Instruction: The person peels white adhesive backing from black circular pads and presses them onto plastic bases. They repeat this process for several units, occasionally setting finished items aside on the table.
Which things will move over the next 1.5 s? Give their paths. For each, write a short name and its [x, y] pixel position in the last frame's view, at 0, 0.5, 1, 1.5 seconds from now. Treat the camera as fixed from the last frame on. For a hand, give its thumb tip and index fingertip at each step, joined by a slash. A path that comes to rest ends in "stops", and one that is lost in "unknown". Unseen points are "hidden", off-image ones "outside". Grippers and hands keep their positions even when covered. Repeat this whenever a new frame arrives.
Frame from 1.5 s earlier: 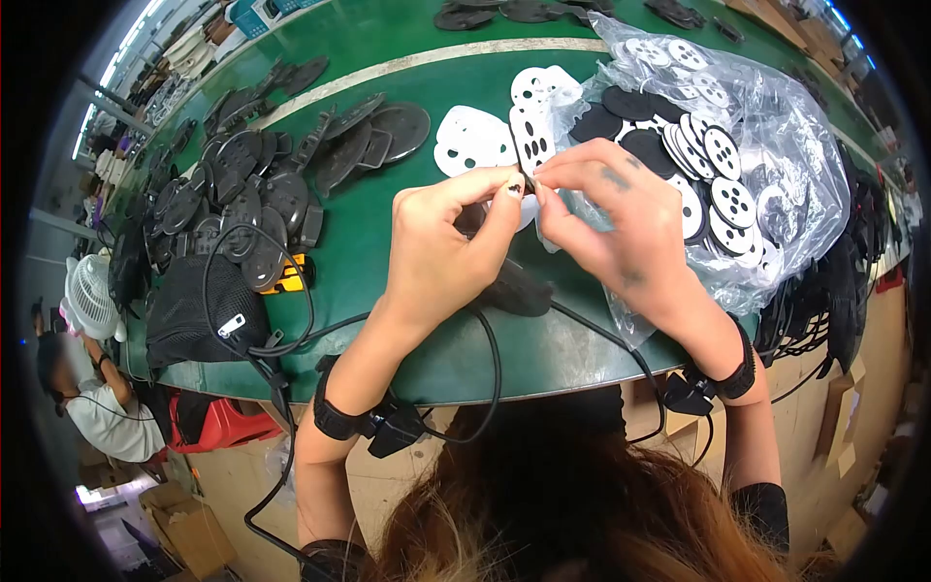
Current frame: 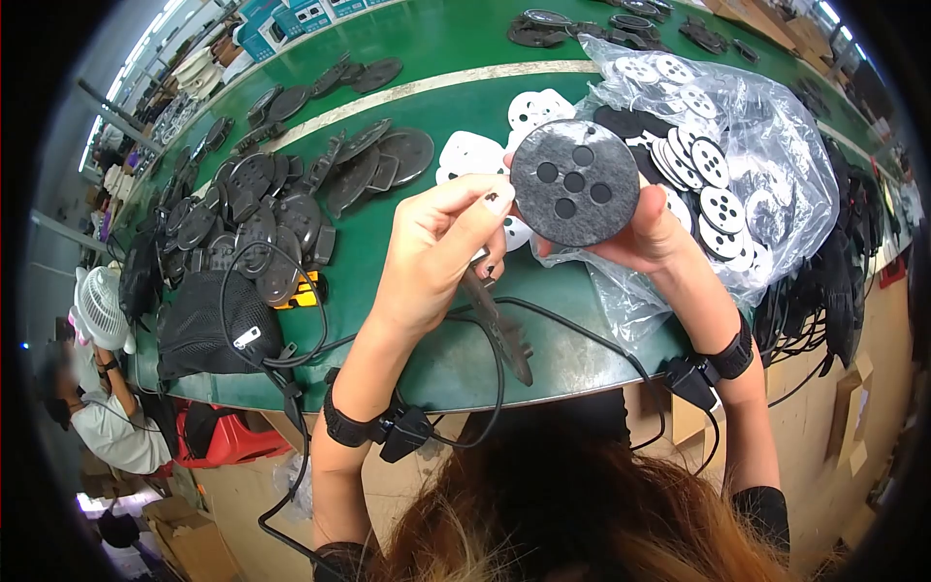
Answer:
black circular pad with holes: [575, 182] [580, 213] [623, 149] [595, 180]
dark gray round plastic base: [499, 323] [492, 343] [510, 190] [511, 183]
left hand: [491, 189]/[516, 197] [519, 203]/[554, 220] [422, 147]/[469, 135] [457, 171]/[468, 127]
right hand: [656, 189]/[527, 174] [637, 229]/[547, 184] [628, 139]/[638, 154] [617, 166]/[627, 174]

